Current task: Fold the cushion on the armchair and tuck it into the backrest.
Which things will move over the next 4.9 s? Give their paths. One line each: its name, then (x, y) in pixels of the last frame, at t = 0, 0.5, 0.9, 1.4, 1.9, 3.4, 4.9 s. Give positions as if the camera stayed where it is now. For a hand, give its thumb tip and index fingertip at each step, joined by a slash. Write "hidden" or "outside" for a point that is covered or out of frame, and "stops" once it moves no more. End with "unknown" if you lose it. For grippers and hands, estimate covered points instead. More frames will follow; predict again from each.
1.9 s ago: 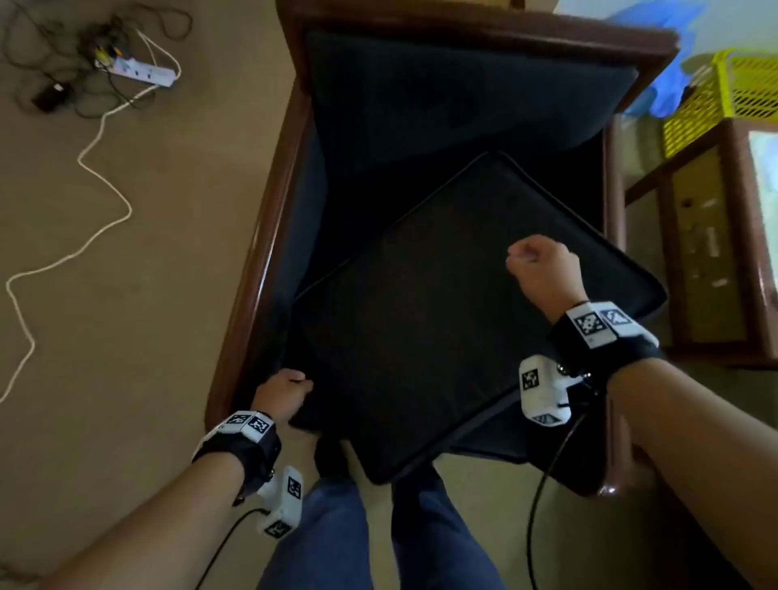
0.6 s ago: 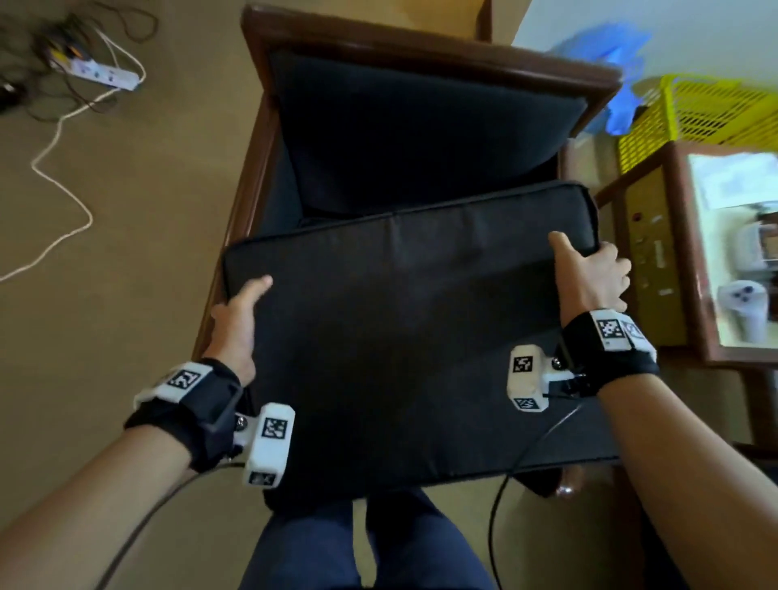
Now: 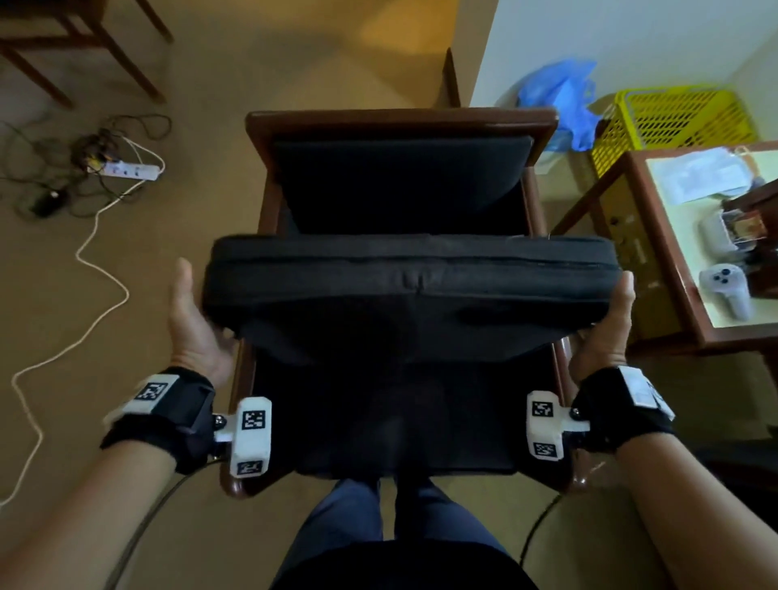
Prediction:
dark grey cushion: (411, 298) (397, 316) (400, 352) (366, 344) (349, 244) (495, 262) (404, 308)
left hand: (181, 265)/(230, 271) (256, 307)/(247, 310) (253, 338)/(236, 342) (214, 326)/(218, 322) (162, 178)/(159, 172) (406, 324)/(393, 230) (373, 311)/(347, 271)
right hand: (616, 267)/(578, 274) (476, 285)/(512, 265) (310, 398)/(299, 313) (369, 353)/(364, 287) (465, 272)/(509, 187) (500, 190)/(526, 155) (554, 282)/(555, 307)

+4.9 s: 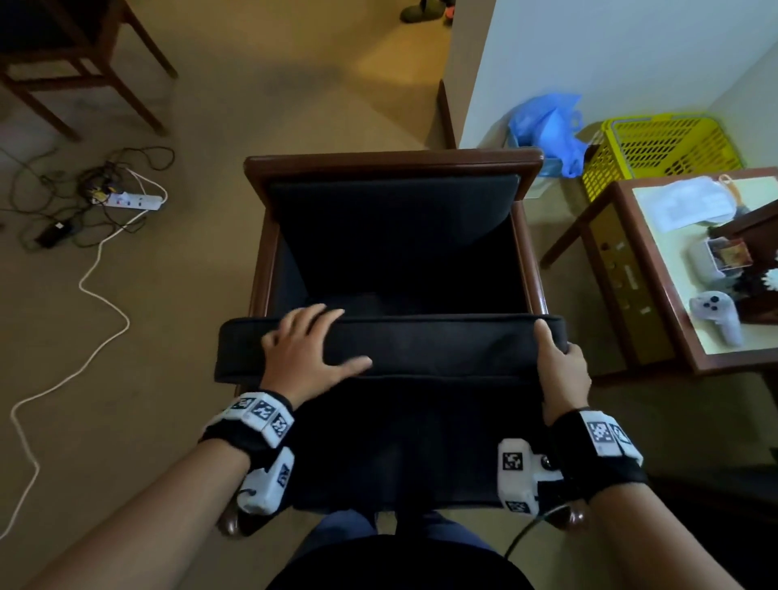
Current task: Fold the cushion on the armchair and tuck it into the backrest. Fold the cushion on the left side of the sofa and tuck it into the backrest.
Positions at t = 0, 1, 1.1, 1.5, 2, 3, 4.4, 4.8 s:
dark grey cushion: (395, 353) (390, 304) (388, 287) (395, 295) (392, 227) (373, 237) hidden hidden
left hand: (365, 355)/(340, 313) (245, 281)/(240, 285) (250, 265)/(245, 268) (273, 284)/(252, 277) (302, 219)/(264, 201) unknown
right hand: (540, 323)/(544, 345) (538, 264)/(548, 274) (538, 249)/(546, 261) (521, 271)/(550, 290) (501, 210)/(532, 202) unknown

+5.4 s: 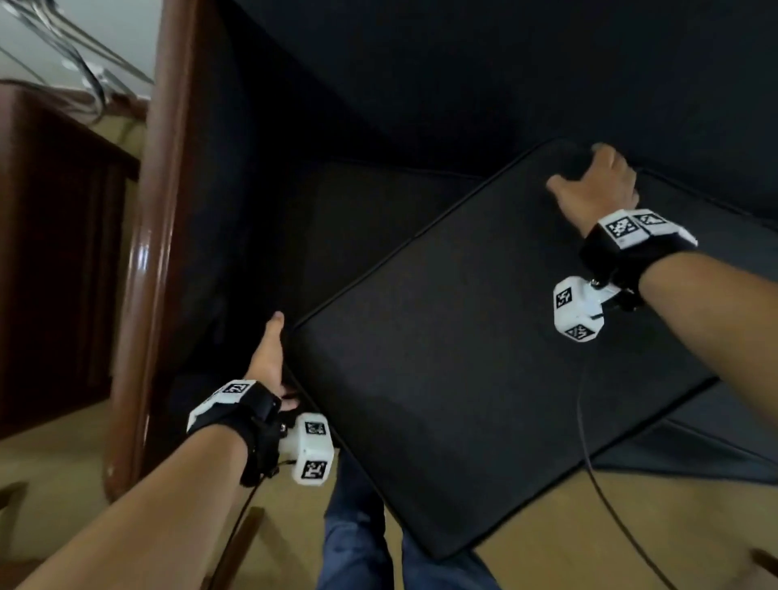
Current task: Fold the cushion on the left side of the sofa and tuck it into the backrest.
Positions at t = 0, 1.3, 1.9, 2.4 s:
dark grey cushion: (492, 347) (501, 315) (455, 198) (435, 238)
right hand: (551, 177)/(594, 152) outside outside (652, 241)/(755, 206)

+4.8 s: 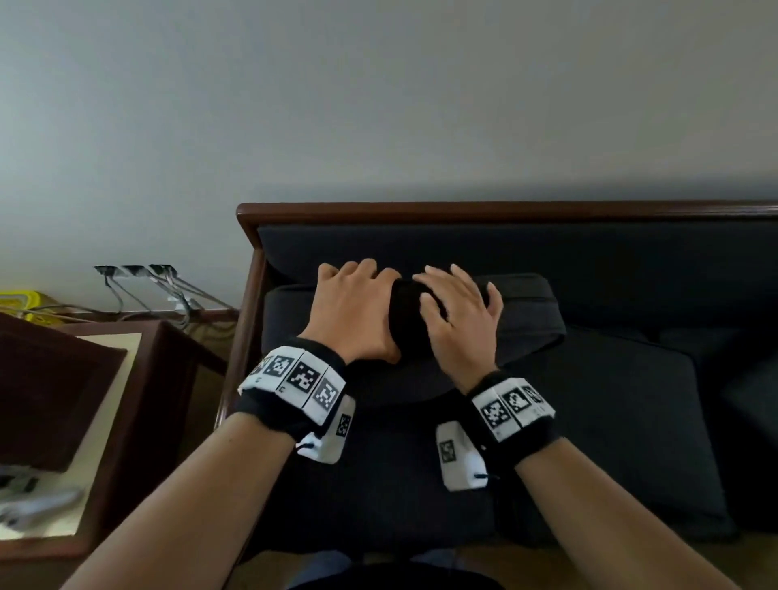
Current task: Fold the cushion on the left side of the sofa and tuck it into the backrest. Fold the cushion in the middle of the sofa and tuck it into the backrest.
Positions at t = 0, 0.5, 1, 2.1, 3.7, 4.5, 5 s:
dark grey cushion: (413, 341) (460, 329) (488, 348) (401, 361) (361, 284) stops
left hand: (404, 356)/(398, 282) (376, 366)/(342, 294) (450, 362)/(443, 313) (267, 317)/(242, 325) unknown
right hand: (428, 301)/(417, 278) (530, 277)/(518, 269) (559, 276)/(589, 270) (569, 301)/(575, 310) unknown

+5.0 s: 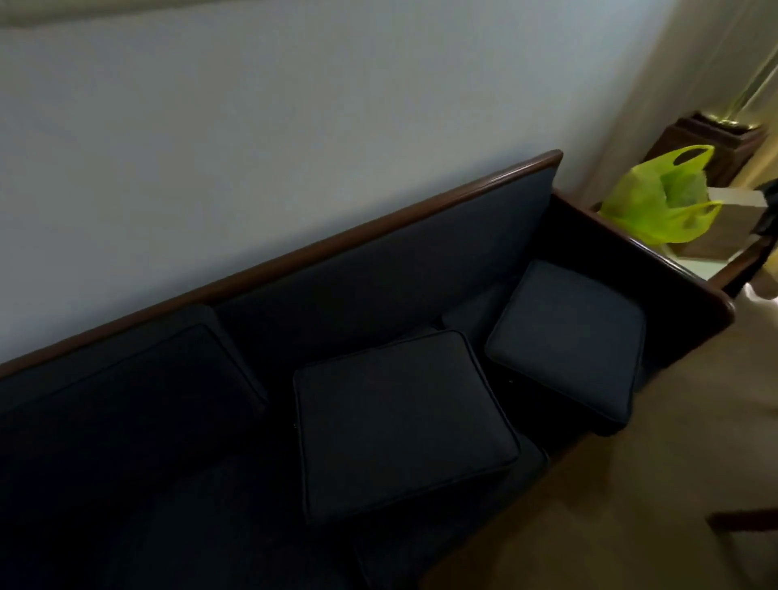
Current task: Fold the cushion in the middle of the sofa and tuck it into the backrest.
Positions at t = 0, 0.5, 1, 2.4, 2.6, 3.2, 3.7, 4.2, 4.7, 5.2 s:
dark grey cushion: (401, 420) (401, 420) (407, 420) (387, 376) (383, 372) (391, 374) (397, 386) (316, 383) (354, 368) (429, 307)

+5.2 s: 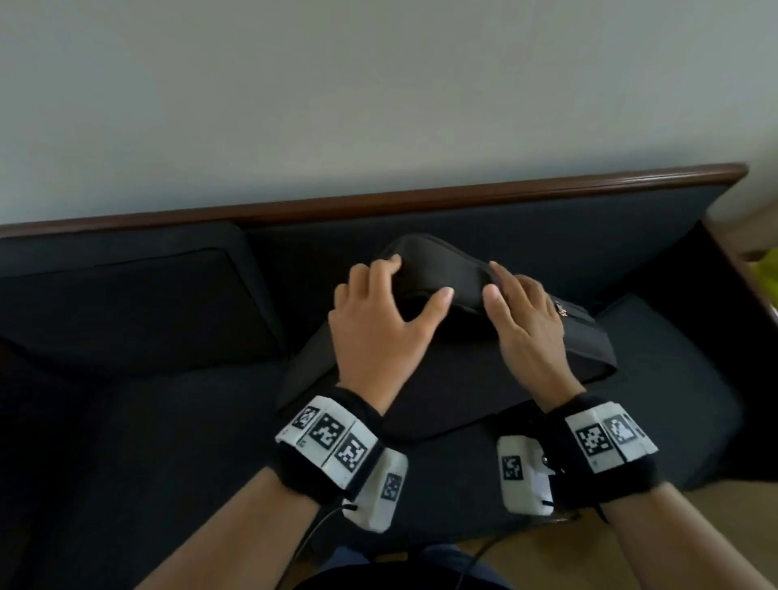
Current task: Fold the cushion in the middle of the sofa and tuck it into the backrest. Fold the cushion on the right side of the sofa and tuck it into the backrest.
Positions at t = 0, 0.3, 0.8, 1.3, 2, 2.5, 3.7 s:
dark grey cushion: (450, 347) (479, 349) (518, 387) (519, 408) (468, 390) (403, 311) (369, 286)
left hand: (443, 293)/(397, 263) (426, 299)/(417, 281) (369, 347)/(357, 340) (407, 320)/(389, 330) (350, 315)/(338, 325) (294, 283)/(274, 278) unknown
right hand: (493, 292)/(489, 261) (604, 284)/(571, 284) (712, 370)/(683, 383) (745, 441)/(719, 437) (661, 376)/(649, 380) (521, 262)/(522, 264) unknown

